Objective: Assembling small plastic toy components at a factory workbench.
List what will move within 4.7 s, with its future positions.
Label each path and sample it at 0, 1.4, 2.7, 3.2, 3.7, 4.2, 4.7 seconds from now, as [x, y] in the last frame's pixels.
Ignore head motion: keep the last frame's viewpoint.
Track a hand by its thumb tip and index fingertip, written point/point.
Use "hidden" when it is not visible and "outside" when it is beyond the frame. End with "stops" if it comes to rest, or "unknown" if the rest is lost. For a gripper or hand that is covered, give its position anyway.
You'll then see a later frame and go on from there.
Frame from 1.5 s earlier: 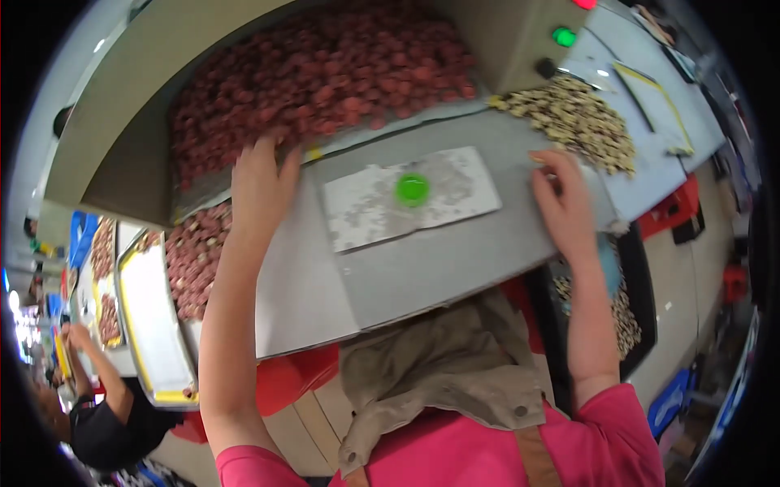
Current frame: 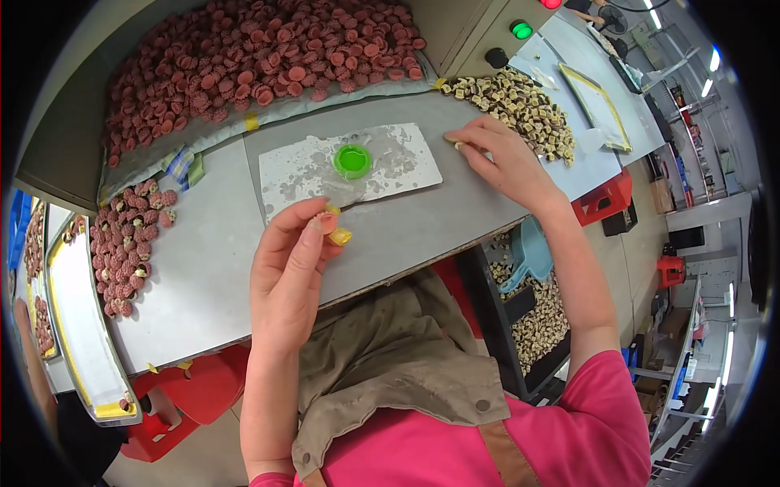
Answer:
pink plastic shell cap: [327, 222] [314, 222] [357, 252] [370, 258] [379, 248] [375, 247] hidden
cream and brown toy head: [458, 145] [353, 154] [368, 254] [378, 261] [368, 247] hidden hidden
left hand: [314, 230]/[319, 202] [295, 229]/[305, 204] [344, 246]/[341, 203] [357, 246]/[354, 206] [351, 236]/[354, 207] [363, 238]/[360, 206] [105, 266]/[102, 256]
right hand: [469, 151]/[463, 138] [367, 158]/[365, 148] [367, 277]/[358, 239] [375, 283]/[369, 247] [377, 276]/[369, 234] [391, 255]/[374, 234] [518, 159]/[516, 141]

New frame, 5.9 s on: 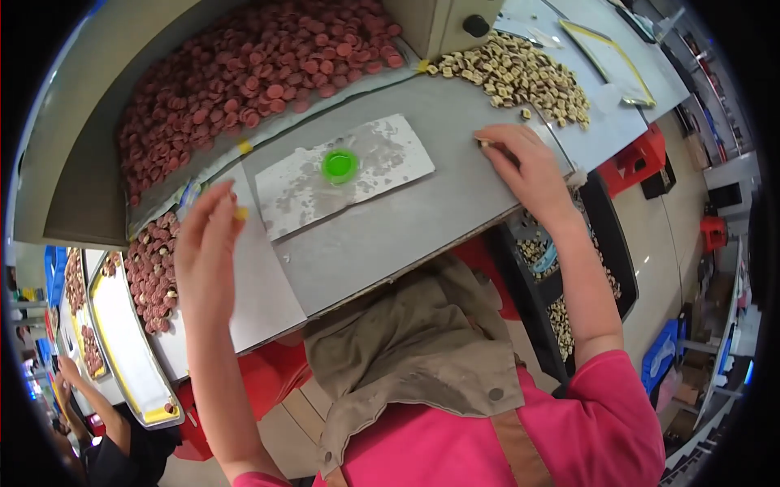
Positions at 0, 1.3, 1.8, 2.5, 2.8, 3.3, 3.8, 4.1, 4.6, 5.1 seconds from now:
pink plastic shell cap: hidden [314, 235] [310, 231] [311, 230] [310, 226] [309, 235] [352, 249] [354, 248] stops
cream and brown toy head: [484, 142] [477, 142] [442, 141] [335, 163] [312, 211] [316, 234] [360, 249] [362, 250] [349, 246] [351, 245]
left hand: [227, 202]/[228, 186] [293, 243]/[309, 213] [285, 241]/[303, 209] [289, 239]/[301, 209] [288, 237]/[304, 212] [307, 254]/[296, 231] [337, 255]/[317, 203] [340, 250]/[330, 201] [334, 237]/[335, 204] [337, 238]/[335, 207]
right hand: [501, 147]/[495, 129] [491, 155]/[480, 131] [454, 147]/[445, 135] [346, 168]/[337, 157] [327, 212]/[314, 199] [325, 249]/[315, 226] [360, 271]/[345, 236] [366, 273]/[350, 241] [365, 269]/[352, 232] [375, 257]/[352, 231]

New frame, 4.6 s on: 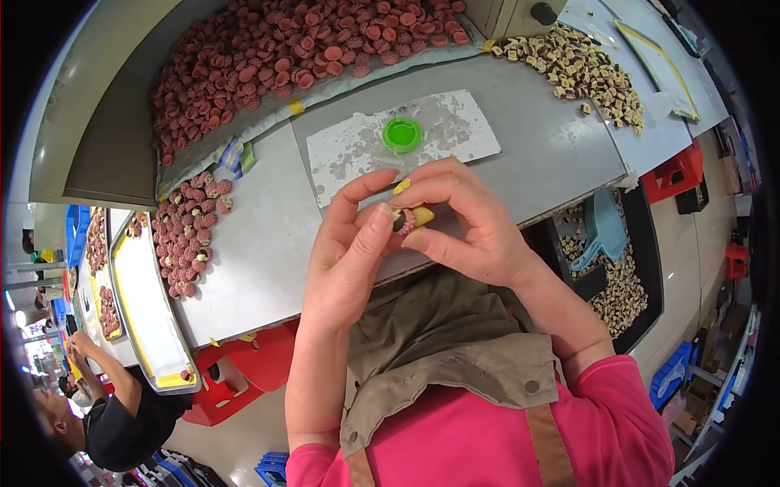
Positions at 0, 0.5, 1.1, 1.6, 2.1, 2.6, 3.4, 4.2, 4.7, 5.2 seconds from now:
pink plastic shell cap: [408, 222] [408, 223] [390, 225] hidden hidden hidden hidden hidden hidden hidden
pink plastic shell cap: hidden hidden hidden hidden hidden hidden [270, 197] [363, 212] [361, 209] [353, 199]
left hand: [385, 209]/[385, 173] [388, 210]/[385, 177] [373, 226]/[363, 184] [363, 231]/[354, 190] [132, 250]/[133, 249] [272, 110]/[268, 100] [256, 201]/[258, 184] [356, 219]/[359, 186] [346, 220]/[351, 184] [331, 209]/[345, 176]
right hand: [413, 247]/[404, 205] [425, 235]/[404, 205] [407, 243]/[387, 213] [397, 245]/[382, 214] [416, 246]/[401, 214] [416, 242]/[402, 226] [505, 59]/[509, 49] [517, 128]/[522, 110] [520, 121]/[517, 102] [531, 119]/[521, 105]

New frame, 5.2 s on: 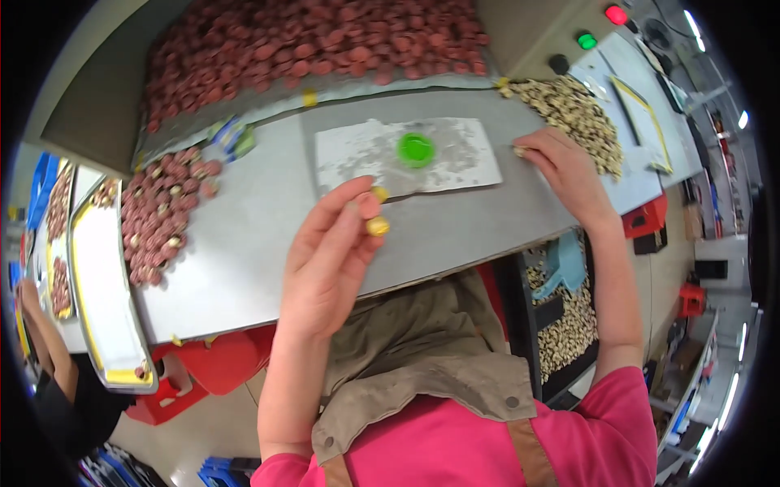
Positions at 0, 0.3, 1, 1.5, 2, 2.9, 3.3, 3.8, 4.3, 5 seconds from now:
pink plastic shell cap: [368, 206] [360, 208] [374, 208] [379, 215] [391, 222] [414, 241] [423, 248] hidden hidden hidden
cream and brown toy head: [519, 151] [456, 141] [423, 144] [389, 216] [400, 222] [409, 241] [413, 248] hidden hidden hidden
left hand: [346, 213]/[360, 181] [345, 216]/[354, 182] [355, 215]/[370, 189] [370, 220]/[379, 197] [385, 236]/[375, 193] [425, 251]/[418, 199] [408, 236]/[403, 196] [259, 243]/[264, 215] [80, 226]/[80, 225] [298, 85]/[281, 82]
right hand: [530, 156]/[523, 142] [476, 144]/[469, 132] [433, 153]/[426, 136] [404, 215]/[394, 196] [409, 240]/[402, 208] [412, 296]/[408, 251] [418, 276]/[416, 233] [495, 217]/[488, 183] [565, 142]/[569, 124] [545, 179]/[545, 158]

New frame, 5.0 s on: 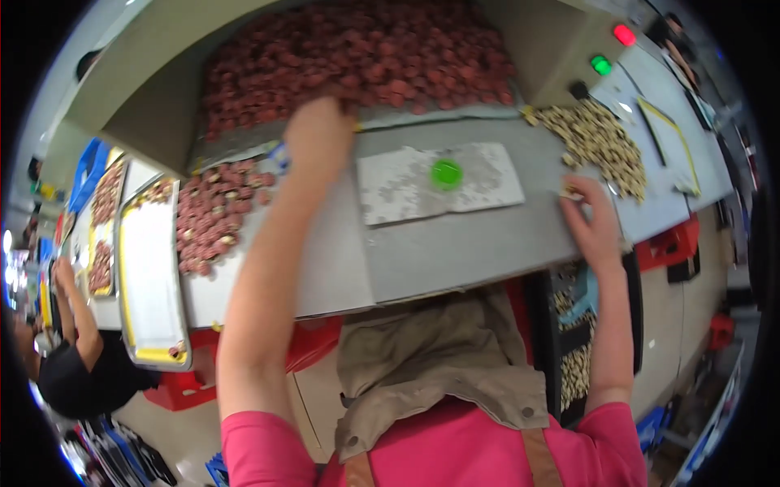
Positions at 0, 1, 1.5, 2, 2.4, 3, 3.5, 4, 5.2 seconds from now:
pink plastic shell cap: hidden [426, 227] [415, 220] [416, 220] [418, 218] [419, 218] [421, 222] [457, 256] [434, 251]
cream and brown toy head: hidden [551, 202] [549, 206] [451, 169] [442, 166] [433, 209] [430, 222] [464, 258] [430, 250]
left hand: [347, 109]/[332, 105] [416, 232]/[424, 204] [396, 222]/[409, 195] [399, 224]/[414, 200] [401, 222]/[413, 197] [398, 220]/[417, 202] [414, 235]/[408, 204] [444, 257]/[438, 200] [417, 243]/[418, 211]
right hand: [569, 201]/[569, 181] [552, 210]/[556, 196] [559, 212]/[554, 198] [465, 176]/[457, 159] [456, 174]/[447, 159] [451, 214]/[439, 194] [436, 240]/[434, 216] [456, 282]/[447, 251] [438, 268]/[432, 237]

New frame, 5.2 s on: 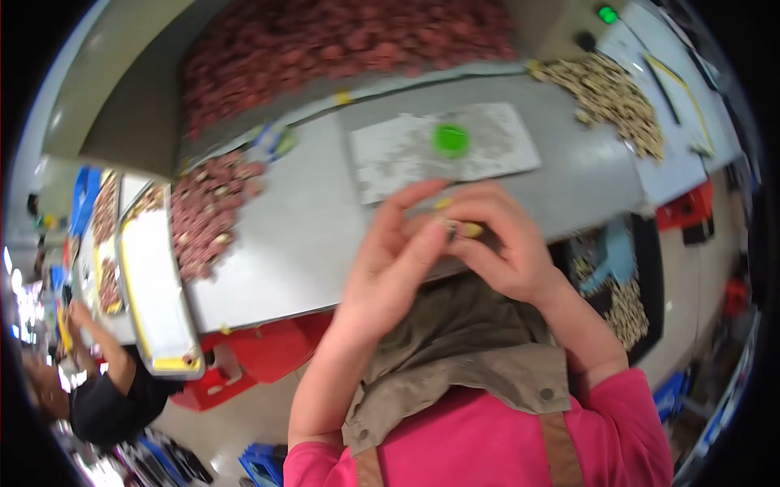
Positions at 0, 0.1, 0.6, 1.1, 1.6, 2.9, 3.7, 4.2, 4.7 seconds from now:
pink plastic shell cap: [456, 229] [413, 235] hidden hidden hidden hidden hidden hidden hidden
cream and brown toy head: [451, 228] [409, 237] hidden hidden hidden hidden hidden hidden hidden
pink plastic shell cap: hidden hidden hidden hidden hidden [429, 200] [391, 201] [393, 202] [395, 208]
cream and brown toy head: hidden hidden hidden hidden hidden [570, 150] [535, 140] [437, 140] [438, 142]
left hand: [435, 222]/[434, 185] [379, 229]/[380, 195] [141, 230]/[140, 225] [280, 95]/[268, 88] [280, 100]/[281, 89] [406, 203]/[420, 177] [369, 207]/[388, 182] stops
right hand: [461, 248]/[452, 213] [461, 250]/[452, 212] [446, 254]/[438, 240] [492, 243]/[485, 238] [607, 117]/[605, 110] [579, 162]/[572, 148] [549, 149]/[540, 135] [451, 146]/[441, 131] [453, 146]/[444, 134]

